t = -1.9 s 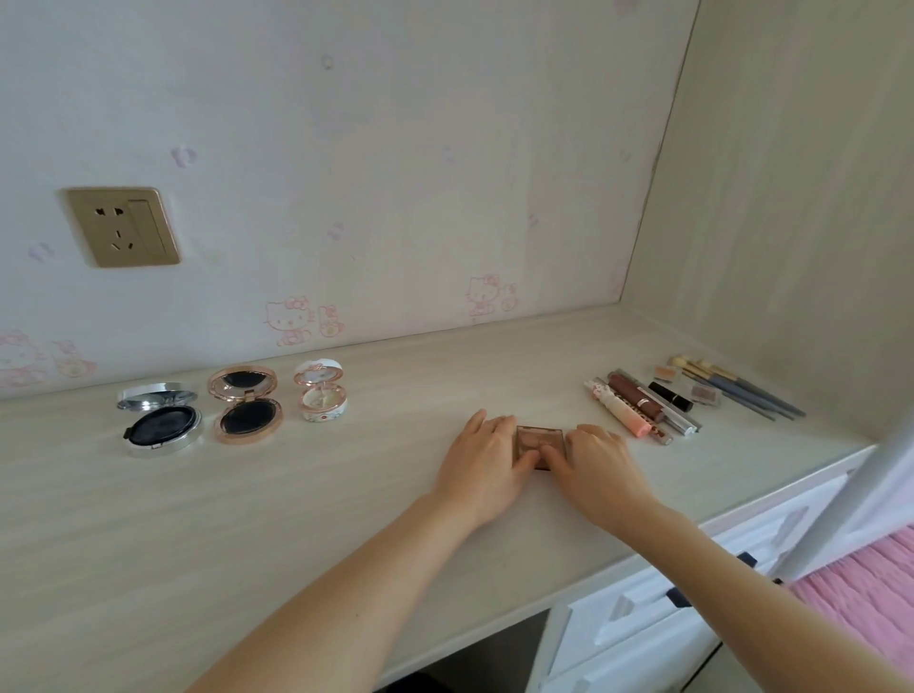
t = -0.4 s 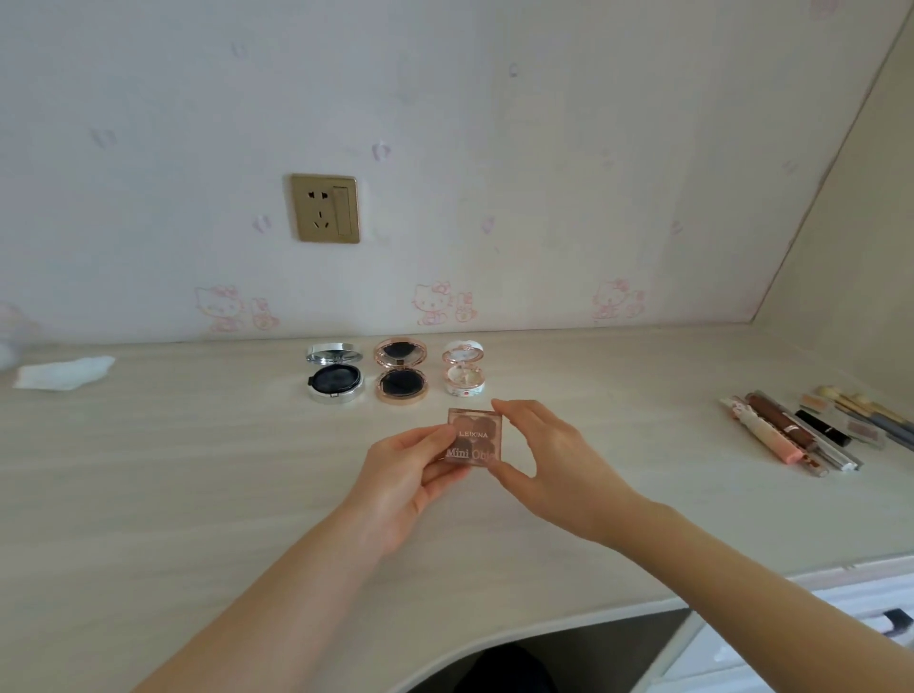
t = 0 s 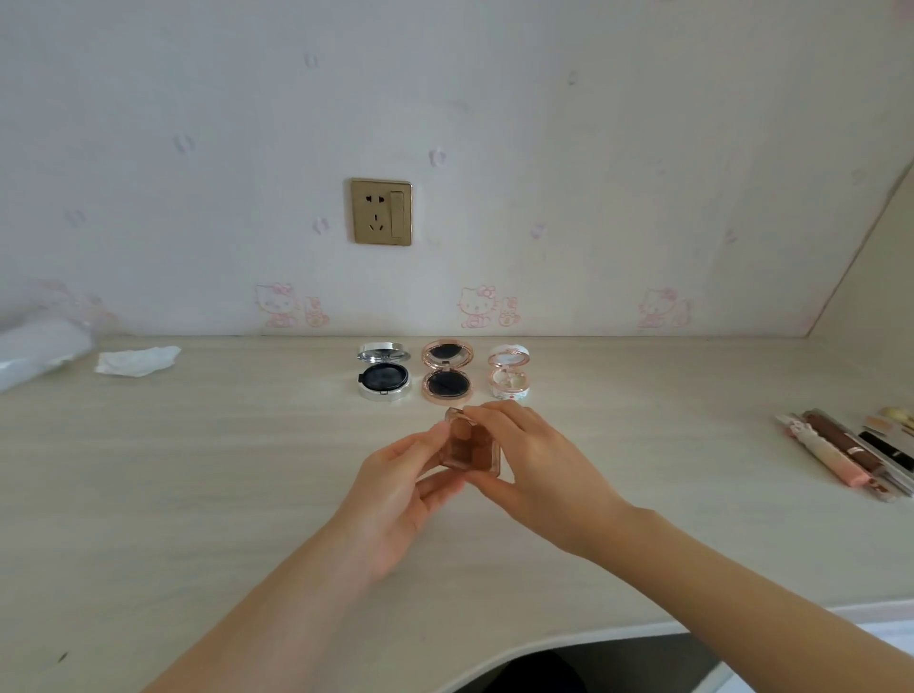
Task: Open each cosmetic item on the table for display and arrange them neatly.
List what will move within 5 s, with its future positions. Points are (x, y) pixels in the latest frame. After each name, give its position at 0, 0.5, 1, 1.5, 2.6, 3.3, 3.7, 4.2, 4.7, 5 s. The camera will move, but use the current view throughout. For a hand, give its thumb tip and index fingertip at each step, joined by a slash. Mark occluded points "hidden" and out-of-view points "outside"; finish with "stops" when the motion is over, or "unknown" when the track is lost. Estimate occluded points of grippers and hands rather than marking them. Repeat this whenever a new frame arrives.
brown four-shade eyeshadow palette: (470, 443) (442, 443) (425, 457) (426, 460) (393, 482) (384, 435) (386, 428) (388, 428) (388, 425) (376, 424)
left hand: (446, 429)/(467, 436) (421, 420)/(450, 431) (409, 441)/(432, 442) (387, 442)/(400, 437) (371, 509)/(377, 487) (363, 451)/(370, 434) (365, 441)/(370, 425) (370, 445)/(374, 429) (376, 446)/(382, 428) (470, 449)/(473, 434)
right hand: (465, 469)/(459, 409) (420, 476)/(431, 411) (429, 473)/(421, 433) (433, 407)/(417, 407) (406, 435)/(393, 427) (407, 386)/(386, 391) (407, 376)/(388, 385) (412, 385)/(392, 386) (430, 395)/(417, 374) (534, 419)/(519, 395)

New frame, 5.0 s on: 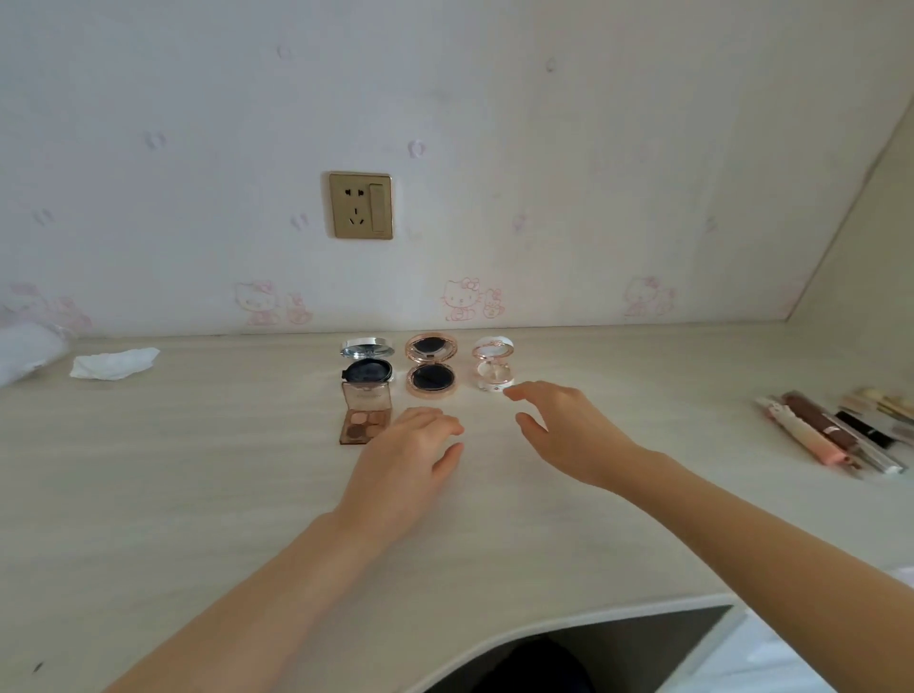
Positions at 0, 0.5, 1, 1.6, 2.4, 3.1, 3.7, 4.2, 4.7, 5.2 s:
orange single eyeshadow in clear case: (851, 403) (851, 403) (851, 403) (851, 403) (864, 403) (860, 365) (726, 406) (619, 442) (540, 442) (483, 446)
left hand: (456, 443)/(459, 427) (669, 449)/(671, 435) (787, 427)/(784, 431) (822, 387)/(818, 386) (853, 388)/(831, 391) (852, 358)/(844, 357) (717, 393)/(735, 401) (599, 428)/(620, 432) (524, 426)/(550, 433) (456, 437)/(468, 442)
right hand: (520, 411)/(504, 387) (761, 474)/(736, 444) (885, 457)/(858, 448) (910, 415)/(891, 407) (858, 399)/(875, 416) (851, 383)/(872, 352) (714, 430)/(728, 371) (604, 463)/(607, 405) (567, 431)/(547, 408) (504, 412)/(493, 404)

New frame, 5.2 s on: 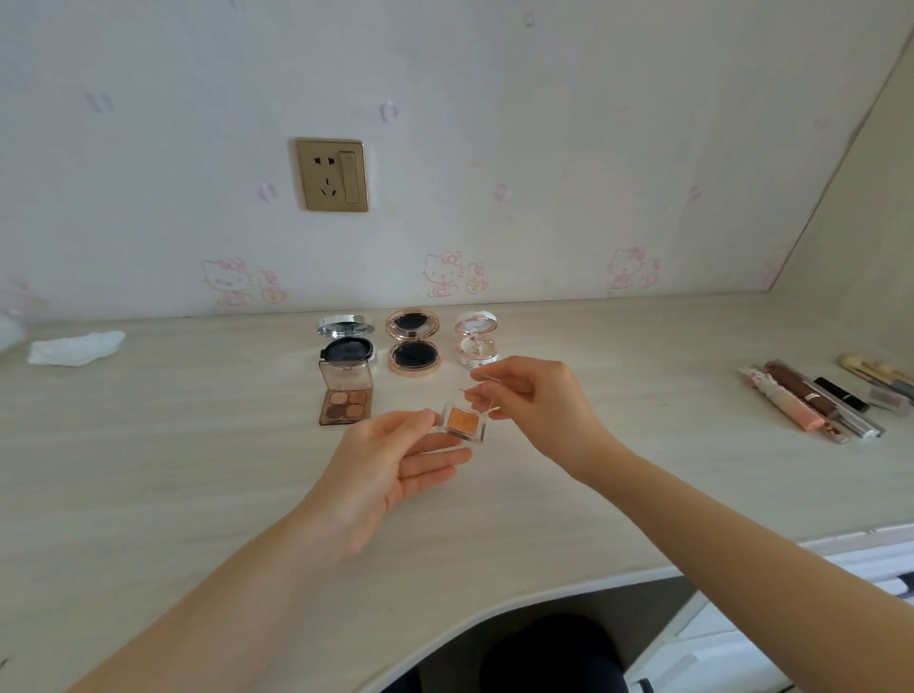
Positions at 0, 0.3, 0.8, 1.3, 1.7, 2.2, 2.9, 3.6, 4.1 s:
orange single eyeshadow in clear case: (463, 421) (441, 446) (434, 453) (433, 453) (429, 442) (420, 407) stops
left hand: (434, 414)/(448, 419) (427, 463)/(428, 444) (416, 474)/(418, 473) (415, 472)/(420, 450) (413, 459)/(414, 451) (406, 424)/(405, 419) (408, 427)/(408, 406) (646, 413)/(654, 397) (810, 391)/(810, 390)
right hand: (484, 387)/(473, 379) (452, 409)/(442, 406) (440, 414)/(427, 408) (451, 465)/(457, 418) (446, 456)/(449, 434) (437, 416)/(442, 402) (450, 410)/(450, 382) (701, 431)/(693, 401) (878, 438)/(873, 416)

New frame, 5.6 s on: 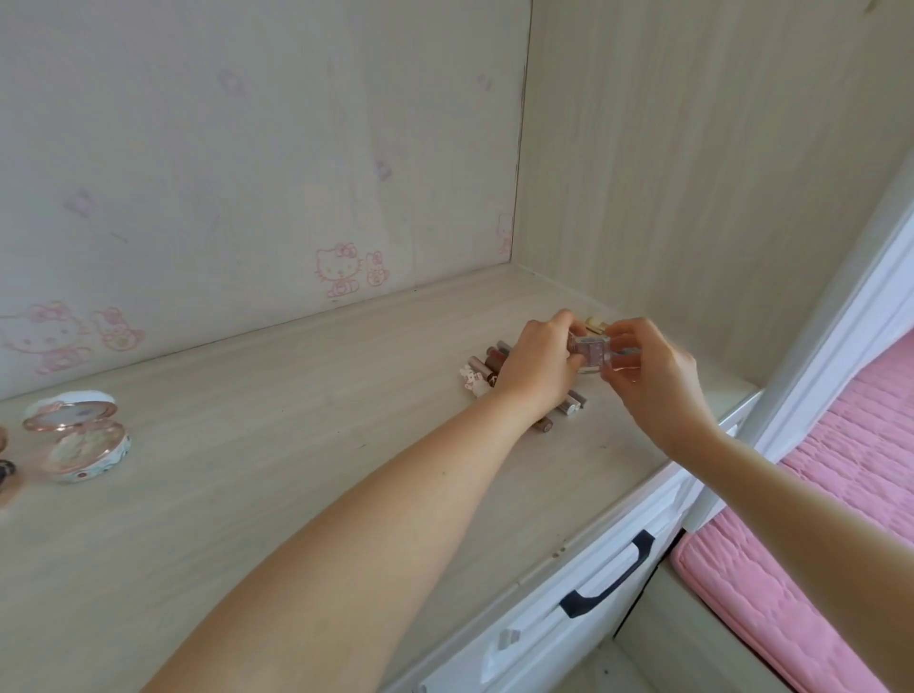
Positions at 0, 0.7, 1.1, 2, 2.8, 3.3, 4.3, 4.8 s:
mauve single eyeshadow in clear case: (591, 351) (475, 371) (324, 454) outside (26, 646) (61, 590) (92, 534) (79, 539)
left hand: (581, 352)/(583, 332) (461, 360)/(462, 351) (298, 441)/(346, 423) outside/(42, 631) outside (13, 652)/(20, 631) (47, 587)/(40, 594) (42, 601)/(37, 587)
right hand: (608, 368)/(608, 336) (483, 408)/(492, 352) (303, 512)/(352, 421) outside (25, 586)/(32, 582) (35, 543)/(65, 545) (60, 487)/(62, 479) (77, 475)/(79, 438)

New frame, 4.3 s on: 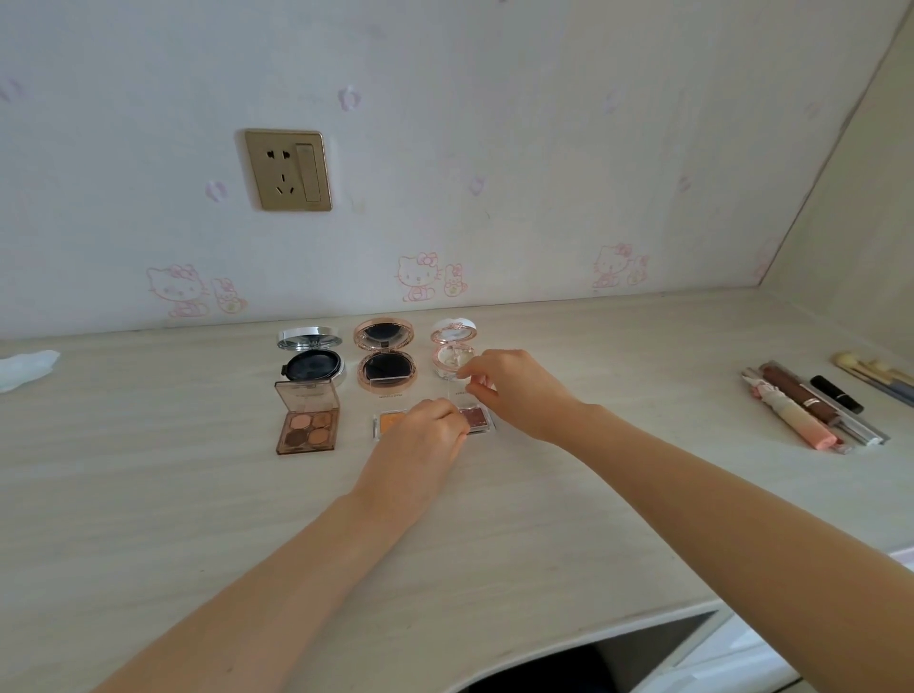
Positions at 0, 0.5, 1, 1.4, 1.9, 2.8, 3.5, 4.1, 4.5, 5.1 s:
brown lipstick tube with rose-gold collar: (821, 413) (821, 413) (821, 413) (821, 413) (821, 413) (823, 398) (793, 373) (656, 417) (555, 447) (459, 492)
brown lipstick cap: (783, 383) (783, 383) (783, 383) (783, 383) (783, 383) (792, 367) (759, 334) (677, 382) (596, 441) (489, 492)
left hand: (456, 441)/(460, 444) (459, 448)/(465, 438) (576, 451)/(568, 450) (695, 438)/(697, 424) (761, 394)/(763, 388) (796, 355)/(781, 354) (786, 357)/(769, 354) (672, 415)/(670, 391) (584, 465)/(583, 448) (476, 491)/(473, 486)
right hand: (471, 380)/(461, 375) (492, 375)/(483, 351) (633, 413)/(619, 385) (761, 432)/(747, 411) (839, 421)/(820, 421) (847, 399)/(833, 384) (809, 375)/(801, 366) (707, 359)/(682, 379) (621, 424)/(602, 436) (499, 487)/(486, 498)

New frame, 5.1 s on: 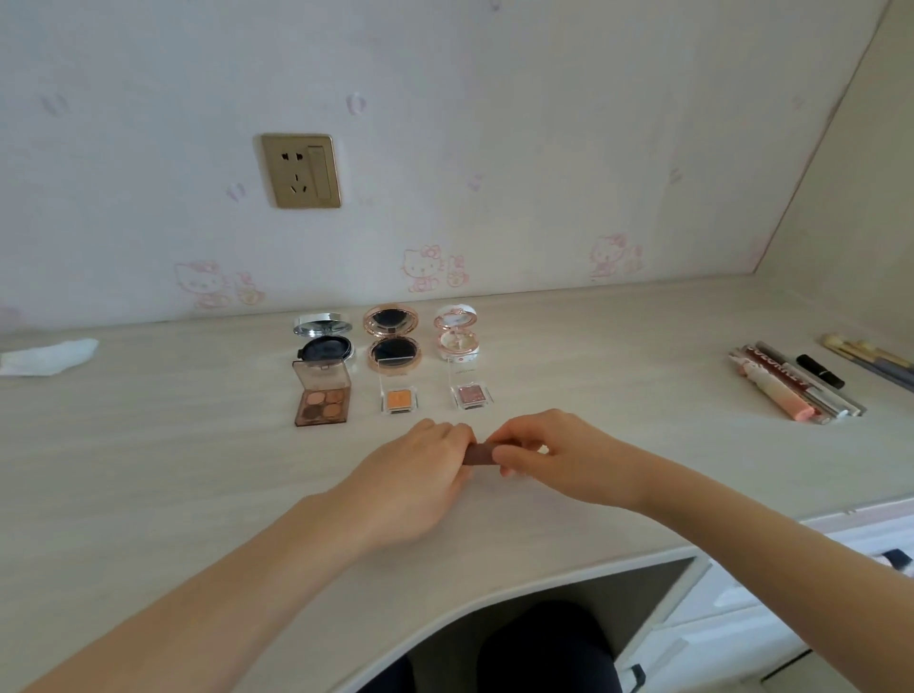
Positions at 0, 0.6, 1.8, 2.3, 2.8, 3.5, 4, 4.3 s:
brown lipstick tube with rose-gold collar: (457, 454) (420, 465) (461, 411) (527, 341) (514, 324) (511, 327) (506, 317) (505, 316)
brown lipstick cap: (484, 454) (457, 455) (537, 382) (566, 347) (537, 328) (529, 338) (517, 327) (515, 326)
left hand: (472, 453)/(470, 450) (459, 468)/(438, 456) (469, 412)/(464, 411) (529, 342)/(525, 335) (514, 324)/(507, 321) (506, 336)/(513, 313) (504, 327)/(498, 319) (504, 324)/(496, 320)
right hand: (493, 448)/(481, 459) (454, 455)/(436, 455) (533, 380)/(517, 366) (563, 351)/(559, 330) (535, 333)/(535, 321) (529, 349)/(527, 333) (519, 337)/(518, 326) (518, 335)/(519, 327)

